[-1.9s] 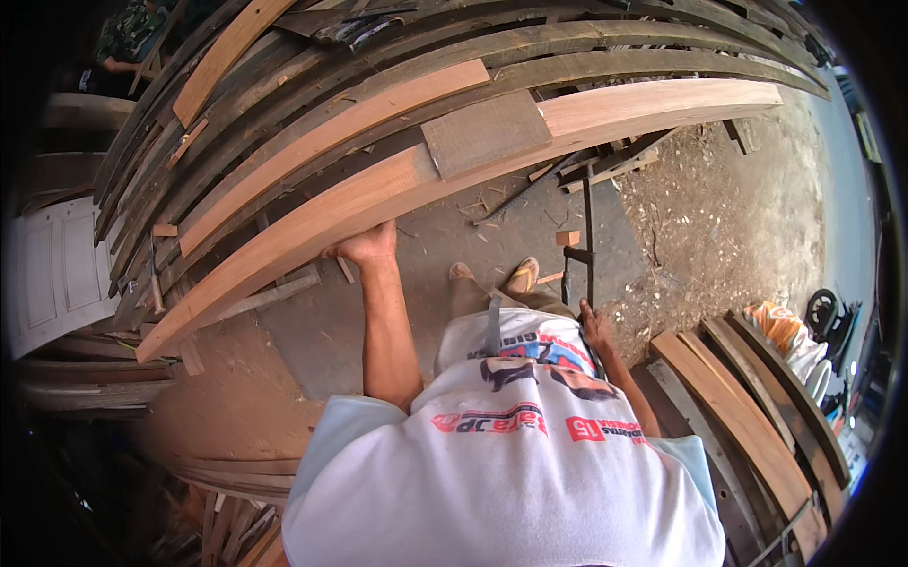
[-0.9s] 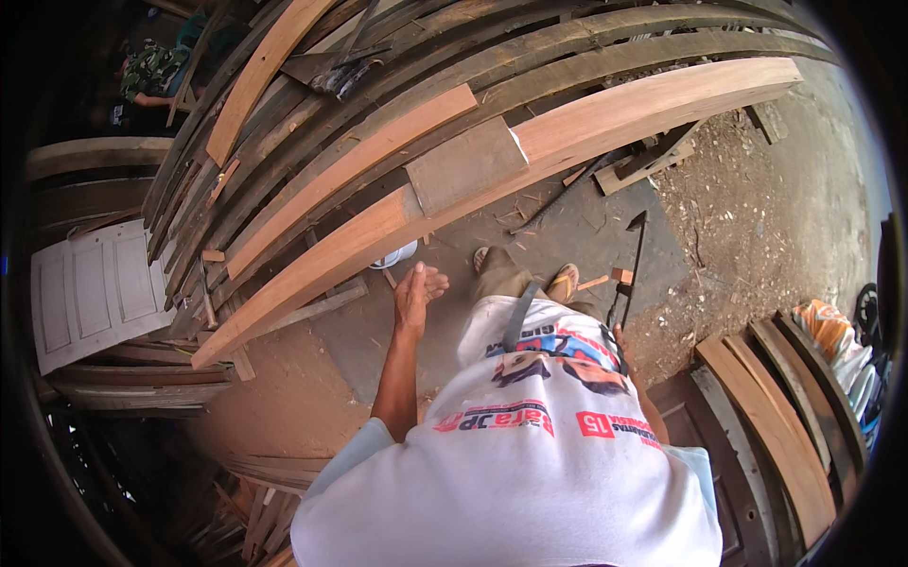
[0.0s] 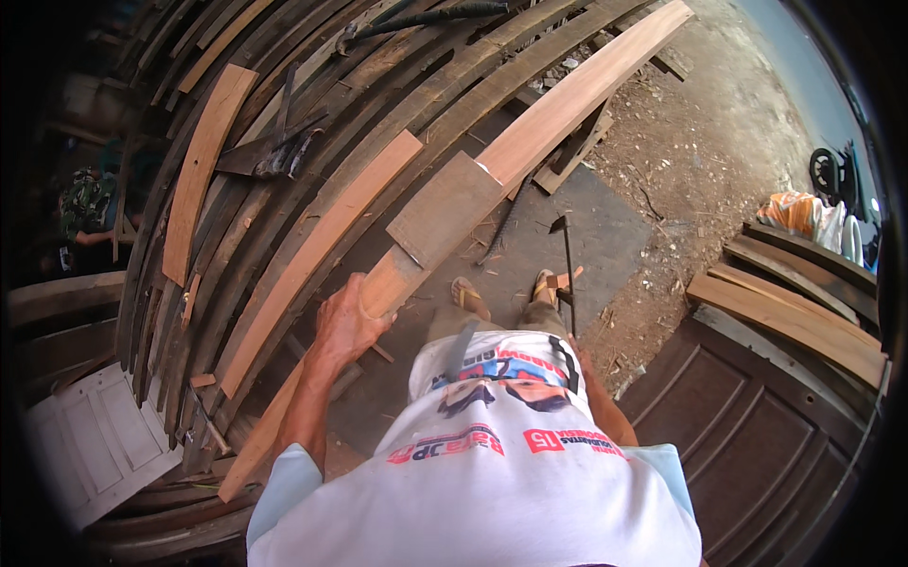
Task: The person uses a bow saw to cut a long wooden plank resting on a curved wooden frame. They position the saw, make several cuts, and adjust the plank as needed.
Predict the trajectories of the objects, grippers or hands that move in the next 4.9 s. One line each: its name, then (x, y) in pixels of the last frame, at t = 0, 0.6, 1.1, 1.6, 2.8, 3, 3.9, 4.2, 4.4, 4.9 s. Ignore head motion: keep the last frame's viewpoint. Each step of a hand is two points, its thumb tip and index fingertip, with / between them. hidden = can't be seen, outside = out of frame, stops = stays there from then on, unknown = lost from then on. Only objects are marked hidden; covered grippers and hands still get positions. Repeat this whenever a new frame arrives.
long curved light wooden plank: (397, 275) (403, 298) (395, 295) (396, 298) (400, 292) (396, 302) (404, 298) (397, 294) (405, 303) (434, 315)
metal bar clamp with wooden pad: (572, 291) (607, 276) (639, 276) (643, 238) (625, 195) (610, 178) (599, 165) (599, 162) (607, 171) (648, 189)
small flat brown wood piece: (445, 211) (453, 238) (433, 235) (436, 239) (441, 240) (429, 240) (426, 244) (423, 237) (429, 245) (459, 256)
left hand: (393, 319)/(366, 287) (397, 340)/(372, 303) (395, 336)/(371, 287) (393, 339)/(373, 295) (387, 338)/(370, 292) (384, 340)/(367, 295) (388, 340)/(369, 299) (383, 335)/(366, 292) (382, 341)/(370, 292) (388, 354)/(382, 306)
right hand: (566, 336)/(565, 357) (592, 316)/(584, 342) (606, 274)/(592, 295) (616, 239)/(598, 262) (573, 189)/(552, 190) (565, 177)/(541, 177) (561, 163)/(533, 158) (558, 161)/(532, 155) (566, 166)/(541, 163) (600, 189)/(581, 187)

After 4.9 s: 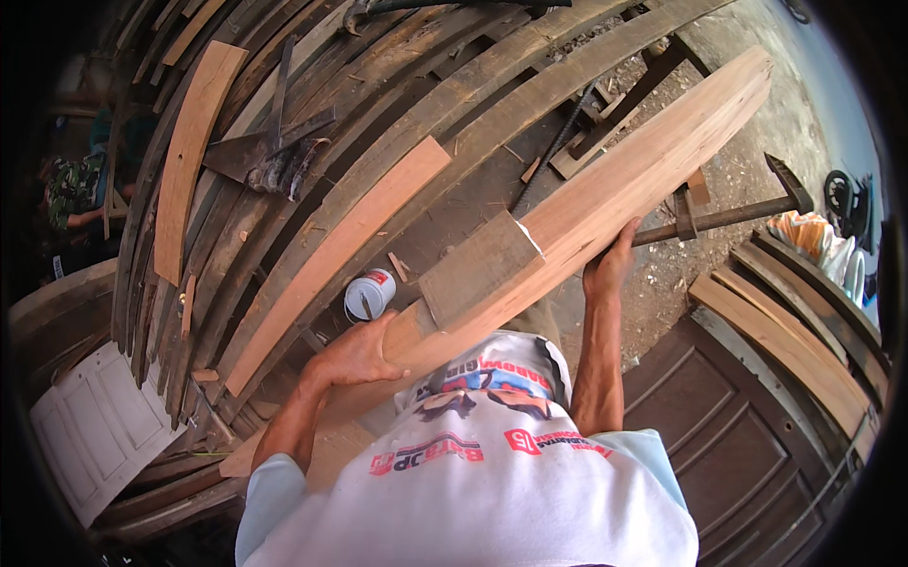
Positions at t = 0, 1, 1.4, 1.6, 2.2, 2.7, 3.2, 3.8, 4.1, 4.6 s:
long curved light wooden plank: (451, 337) (465, 318) (469, 318) (469, 320) (477, 324) (468, 320) (442, 285) stops
metal bar clamp with wooden pad: (685, 228) (705, 210) (702, 207) (700, 209) (703, 224) (707, 243) (659, 305) (710, 322) (588, 375) (510, 432)
small flat brown wood piece: (480, 271) (498, 227) (499, 226) (502, 231) (498, 251) (485, 253) (480, 291) stops
left hand: (402, 373)/(395, 317) (436, 327)/(425, 303) (441, 315)/(437, 306) (443, 317)/(442, 307) (445, 315)/(440, 315) (431, 307)/(408, 295) (550, 366)/(533, 358) (628, 375)/(611, 352) (619, 381)/(608, 364) (604, 485)/(628, 426)
right hand: (638, 220)/(615, 206) (651, 206)/(636, 194) (651, 203)/(636, 193) (651, 206)/(635, 194) (658, 218)/(641, 211) (676, 242)/(635, 236) (690, 266)/(651, 265) (681, 384)/(633, 379) (637, 472)/(611, 419) (650, 388)/(643, 385)

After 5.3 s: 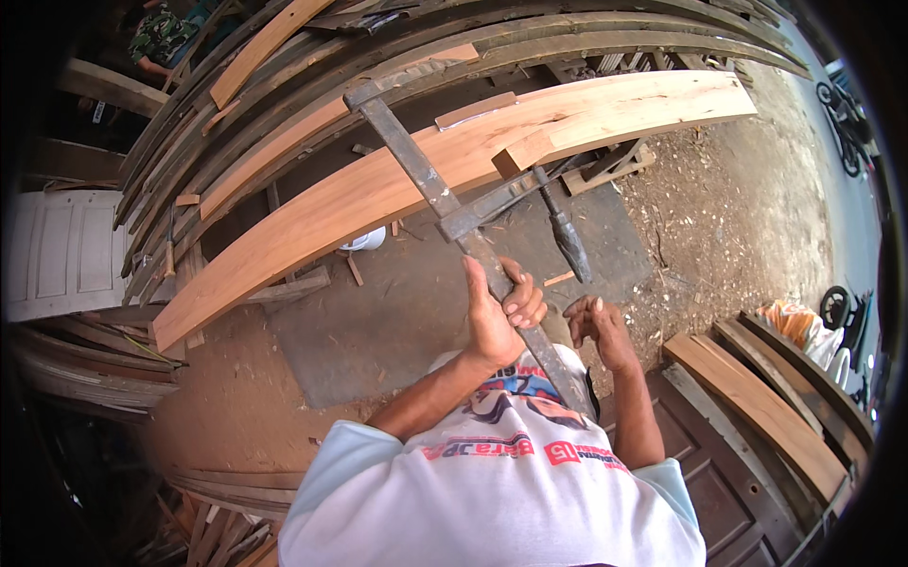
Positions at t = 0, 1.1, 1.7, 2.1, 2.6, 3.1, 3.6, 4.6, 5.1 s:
metal bar clamp with wooden pad: (460, 227) (415, 215) (460, 244) (436, 230) (501, 216) (541, 210) (553, 195) (588, 178) (587, 172)
left hand: (460, 258)/(514, 279) (409, 239)/(457, 270) (380, 217)/(450, 220) (401, 254)/(444, 205) (491, 233)/(492, 229) (552, 218)/(515, 242) (568, 206)/(534, 226) (497, 223)/(524, 225) (514, 217)/(533, 226)
right hand: (600, 298)/(574, 313) (520, 220)/(561, 206) (450, 350)/(465, 333) (451, 358)/(471, 350) (513, 325)/(506, 326) (559, 312)/(541, 336) (583, 286)/(564, 316) (616, 244)/(598, 275) (624, 231)/(611, 262)

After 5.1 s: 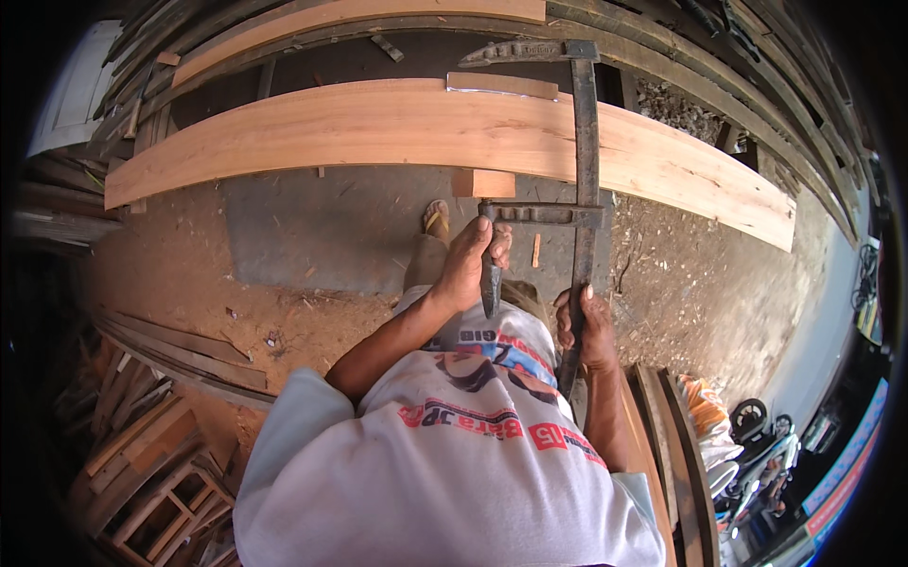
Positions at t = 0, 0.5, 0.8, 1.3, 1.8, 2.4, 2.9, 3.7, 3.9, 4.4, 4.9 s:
metal bar clamp with wooden pad: (587, 210) (583, 212) (582, 215) (577, 212) (572, 216) (568, 211) (579, 216) (572, 210) stops
left hand: (483, 219)/(500, 234) (482, 215)/(502, 223) (484, 218)/(506, 240) (491, 227)/(504, 242) (500, 262)/(494, 257) (502, 252)/(499, 244) (499, 244)/(488, 236) (570, 216)/(583, 241) (573, 215)/(579, 245) (565, 216)/(584, 225) (569, 216)/(585, 227)
right hand: (590, 286)/(559, 305) (586, 283)/(556, 301) (585, 283)/(555, 302) (581, 279)/(549, 298) (579, 280)/(550, 300) (577, 276)/(548, 294) (580, 282)/(550, 300) (573, 281)/(543, 303) (570, 282)/(542, 308) (570, 288)/(536, 309) (568, 289)/(537, 315)

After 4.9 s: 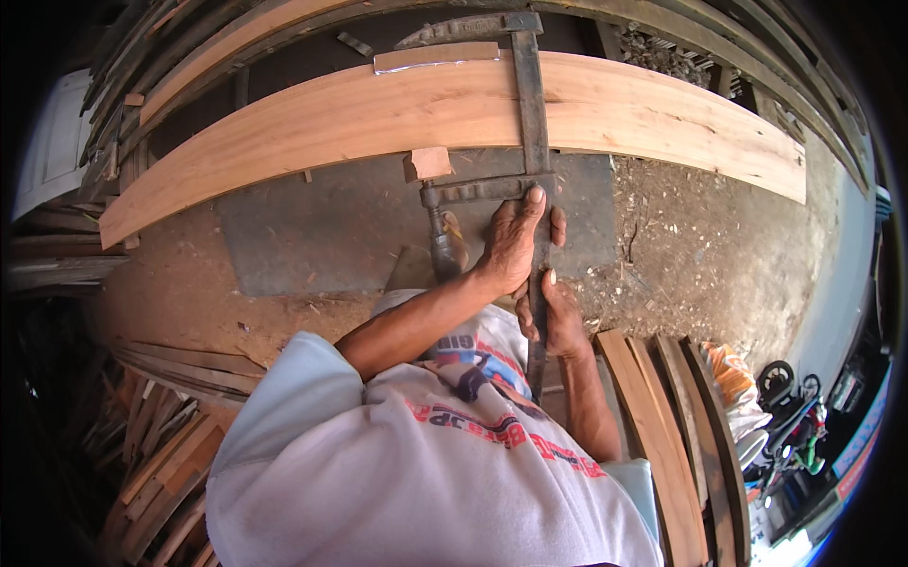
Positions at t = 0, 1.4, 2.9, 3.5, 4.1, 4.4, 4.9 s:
left hand: (536, 185)/(560, 196) (543, 208)/(546, 212) (440, 157)/(434, 141) (438, 157)/(439, 158) (440, 156)/(439, 161) (439, 158)/(436, 164) (439, 160)/(445, 169)
right hand: (552, 268)/(522, 300) (546, 255)/(522, 282) (544, 254)/(519, 280) (539, 258)/(516, 287) stops

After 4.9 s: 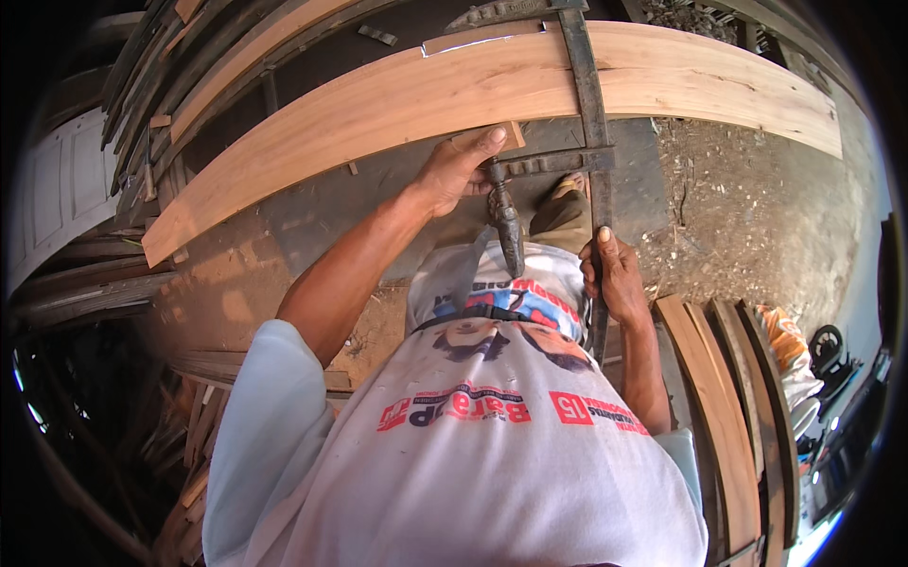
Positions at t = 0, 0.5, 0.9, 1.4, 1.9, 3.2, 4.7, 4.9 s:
metal bar clamp with wooden pad: (599, 160) (602, 159) (591, 165) (600, 166) (599, 168) (600, 187) (599, 200) (598, 196)
small flat brown wood piece: (482, 35) (482, 35) (482, 35) (482, 35) (485, 44) (496, 39) stops
left hand: (501, 134)/(502, 144) (504, 134)/(502, 140) (493, 133)/(496, 144) (499, 158)/(481, 173) (491, 31)/(492, 50) (497, 61)/(509, 40) (499, 66)/(507, 43) (497, 67)/(501, 48)
right hand: (606, 228)/(584, 259) (607, 228)/(586, 258) (600, 231)/(580, 262) (610, 229)/(587, 263) (608, 234)/(586, 269) (610, 244)/(584, 280) stops

